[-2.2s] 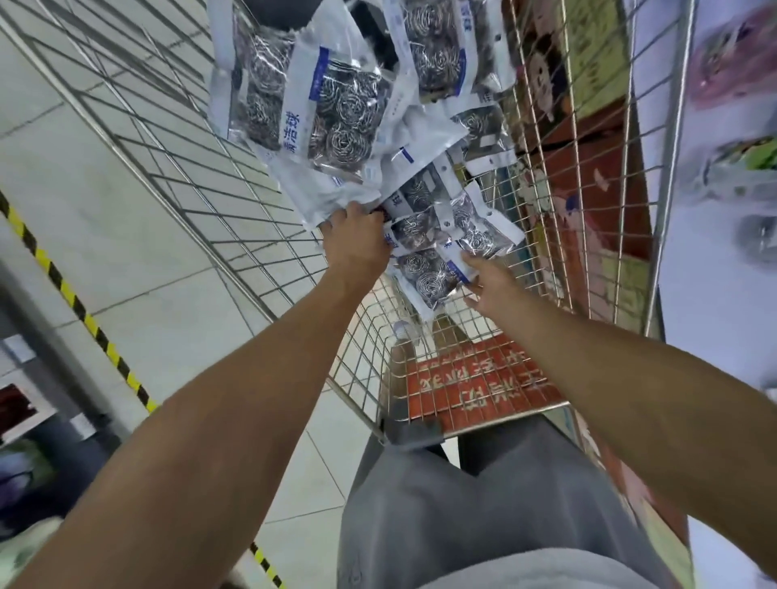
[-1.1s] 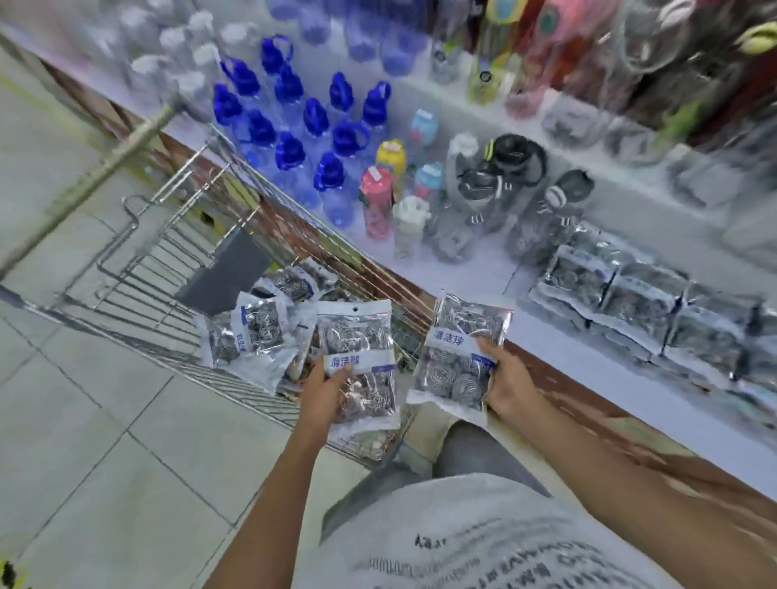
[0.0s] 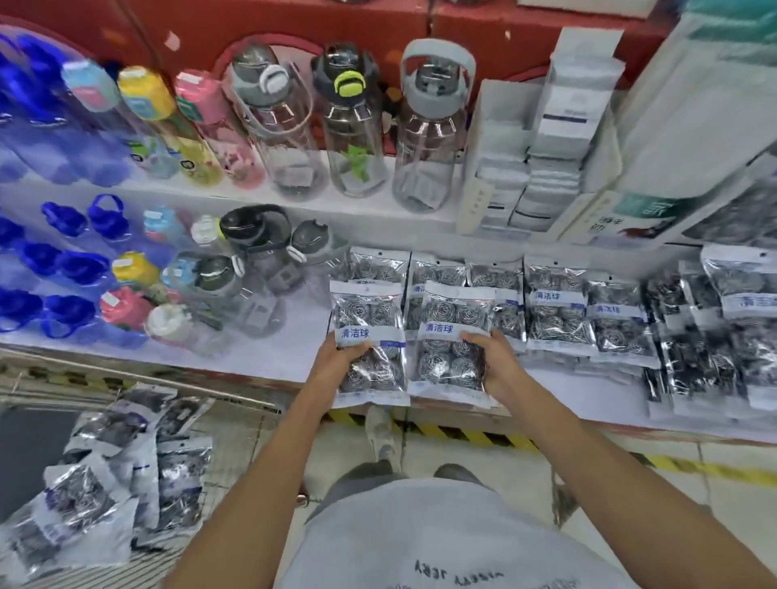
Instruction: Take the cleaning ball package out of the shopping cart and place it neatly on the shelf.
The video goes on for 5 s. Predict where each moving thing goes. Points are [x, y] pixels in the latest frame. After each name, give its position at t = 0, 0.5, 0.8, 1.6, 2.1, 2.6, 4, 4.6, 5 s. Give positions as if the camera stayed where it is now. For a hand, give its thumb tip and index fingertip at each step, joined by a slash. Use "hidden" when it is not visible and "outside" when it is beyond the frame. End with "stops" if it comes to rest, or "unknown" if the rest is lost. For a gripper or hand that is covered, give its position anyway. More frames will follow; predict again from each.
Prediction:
steel scourer pack: [368, 341] [377, 292] [374, 283] stops
steel scourer pack: [453, 341] [441, 299] [437, 291] stops
steel scourer pack: [73, 498] [73, 498] [73, 498] [73, 498] [73, 498] [73, 498] [74, 497] [74, 511] [69, 523]
steel scourer pack: [121, 419] [121, 419] [121, 419] [121, 419] [121, 419] [121, 419] [121, 419] [108, 423] [102, 437]
left hand: [370, 346]/[361, 339] [377, 295]/[371, 291] [374, 285]/[367, 287] [357, 302]/[340, 301] [293, 443]/[273, 447] outside [63, 524]/[78, 525] [58, 535]/[64, 534] [48, 546]/[52, 553]
right hand: [457, 334]/[482, 326] [443, 297]/[459, 299] [440, 289]/[451, 291] [444, 303]/[454, 294] [355, 387]/[348, 356] [272, 512]/[264, 487] [112, 424]/[138, 424] [113, 423]/[122, 428] [111, 437]/[118, 433]

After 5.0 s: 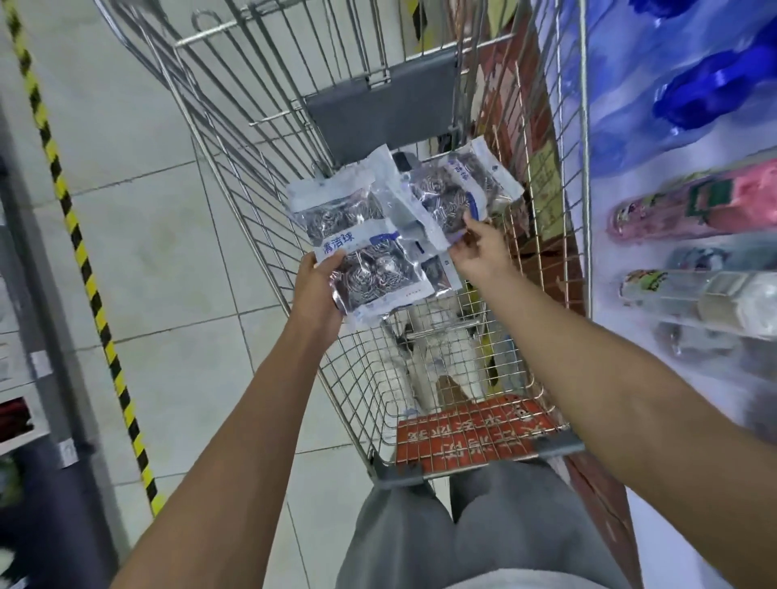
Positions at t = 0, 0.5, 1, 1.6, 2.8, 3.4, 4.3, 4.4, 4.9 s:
steel scourer pack: [362, 243] [333, 326] [393, 471] outside outside outside outside stops
steel scourer pack: [443, 197] [470, 293] [561, 545] outside outside outside outside stops
left hand: [346, 259]/[334, 251] [305, 352]/[304, 337] [375, 534]/[369, 478] outside outside outside outside outside outside
right hand: [457, 221]/[458, 219] [492, 340]/[492, 308] outside/[602, 573] outside outside outside outside outside outside

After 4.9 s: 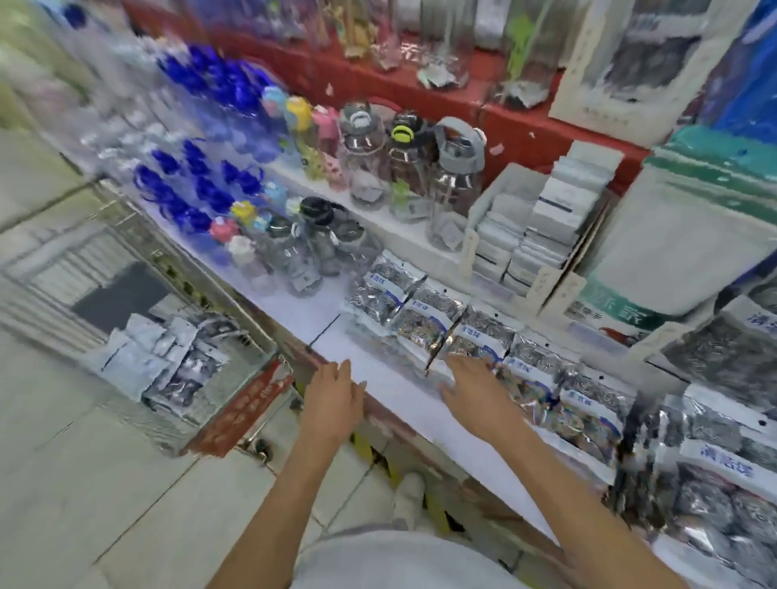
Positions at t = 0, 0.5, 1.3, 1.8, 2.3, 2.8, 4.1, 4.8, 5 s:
steel scourer pack: [128, 362] [128, 362] [128, 362] [128, 362] [119, 361] [109, 356] [98, 366] [113, 375] [109, 367]
left hand: [360, 381]/[345, 363] [182, 459]/[169, 446] [101, 393]/[91, 394] [108, 354]/[104, 363] [132, 348]/[106, 375] [126, 353]/[114, 360] [112, 360]/[99, 358] [119, 374]/[115, 373] [111, 359]/[119, 368]
right hand: [440, 381]/[446, 355] [253, 407]/[259, 385] [162, 357]/[173, 347] [140, 331]/[149, 334] [144, 327]/[159, 326] [152, 317]/[152, 312] [115, 342]/[132, 329] [137, 341]/[147, 332] [157, 319]/[162, 311]

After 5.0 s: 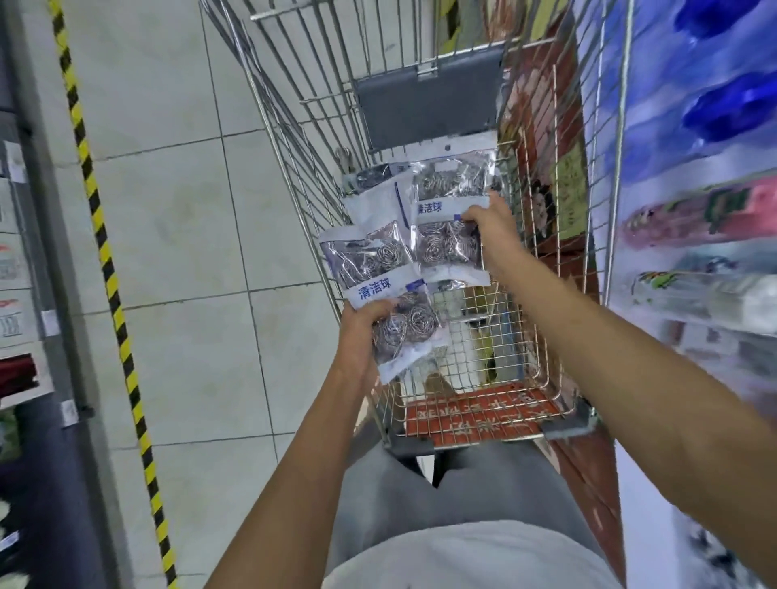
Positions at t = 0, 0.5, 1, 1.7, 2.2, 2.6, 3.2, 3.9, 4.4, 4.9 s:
steel scourer pack: [381, 295] [385, 344] [473, 524] outside outside outside outside outside stops
steel scourer pack: [449, 213] [557, 342] outside outside outside outside outside outside stops
left hand: [396, 309]/[390, 300] [401, 376]/[406, 368] outside/[473, 493] outside outside outside outside outside outside/[559, 558] [396, 534]/[382, 489]
right hand: [463, 220]/[472, 197] [567, 349]/[584, 337] outside outside outside outside outside outside outside [519, 572]/[533, 525]

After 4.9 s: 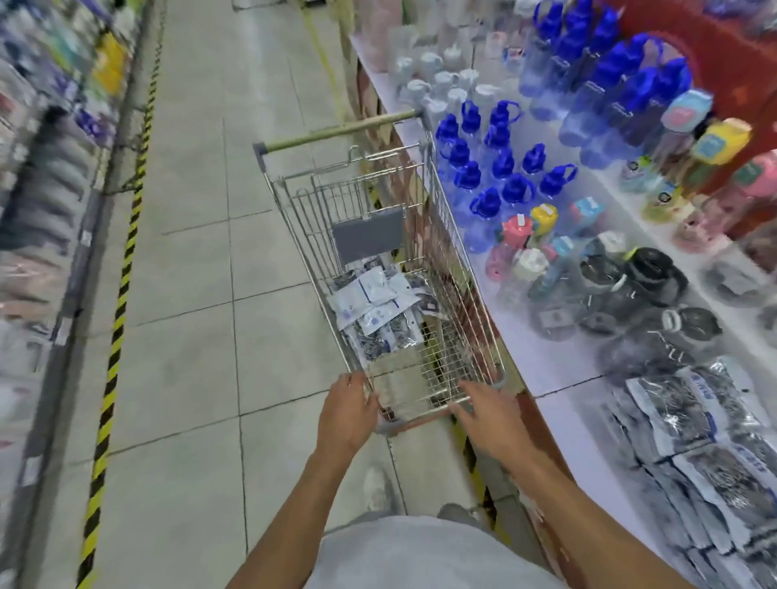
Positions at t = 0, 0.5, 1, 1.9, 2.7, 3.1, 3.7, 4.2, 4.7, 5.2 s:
steel scourer pack: [362, 295] [362, 295] [362, 295] [369, 288] [377, 288] [373, 312] [376, 313] [374, 318] [416, 370] [556, 504]
steel scourer pack: [424, 295] [424, 295] [424, 295] [431, 305] [432, 318] [418, 339] [424, 346] [446, 352] [506, 409] outside
left hand: [374, 390]/[363, 374] [361, 335]/[352, 323] [369, 313]/[356, 296] [367, 303]/[354, 290] [368, 289]/[371, 289] [372, 309]/[371, 312] [379, 318]/[375, 310] [368, 323]/[370, 314] [403, 386]/[410, 366] [546, 536]/[558, 503]
right hand: [452, 401]/[457, 382] [422, 334]/[429, 330] [433, 294]/[434, 298] [425, 313]/[427, 309] [433, 322]/[435, 313] [424, 312]/[428, 314] [424, 314]/[427, 315] [450, 314]/[454, 313] [509, 402]/[508, 403] outside

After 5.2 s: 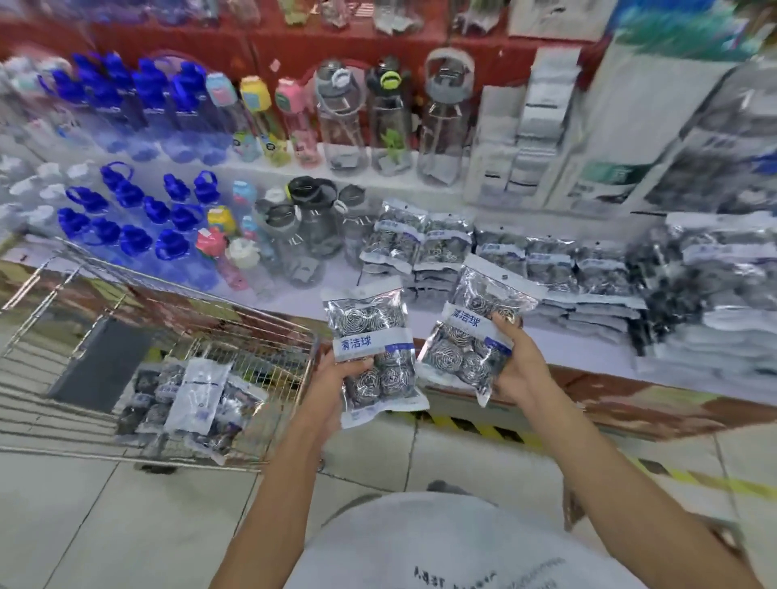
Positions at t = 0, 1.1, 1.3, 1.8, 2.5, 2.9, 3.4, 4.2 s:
steel scourer pack: [374, 350] [497, 270] [498, 259] [497, 257] [501, 251] [502, 252] [502, 252] hidden
steel scourer pack: [477, 330] [580, 292] [567, 284] [545, 277] [550, 272] [551, 263] [551, 263] hidden
left hand: [375, 369]/[367, 347] [512, 267]/[487, 260] [513, 255]/[494, 250] [506, 251]/[486, 241] [506, 248]/[489, 236] [495, 267]/[473, 258] [410, 394]/[383, 395] [224, 448]/[198, 450]
right hand: [487, 319]/[480, 323] [598, 258]/[608, 272] [584, 246]/[594, 260] [558, 237]/[574, 242] [573, 246]/[587, 239] [554, 260]/[543, 247] [450, 322]/[431, 309] [287, 379]/[282, 368]

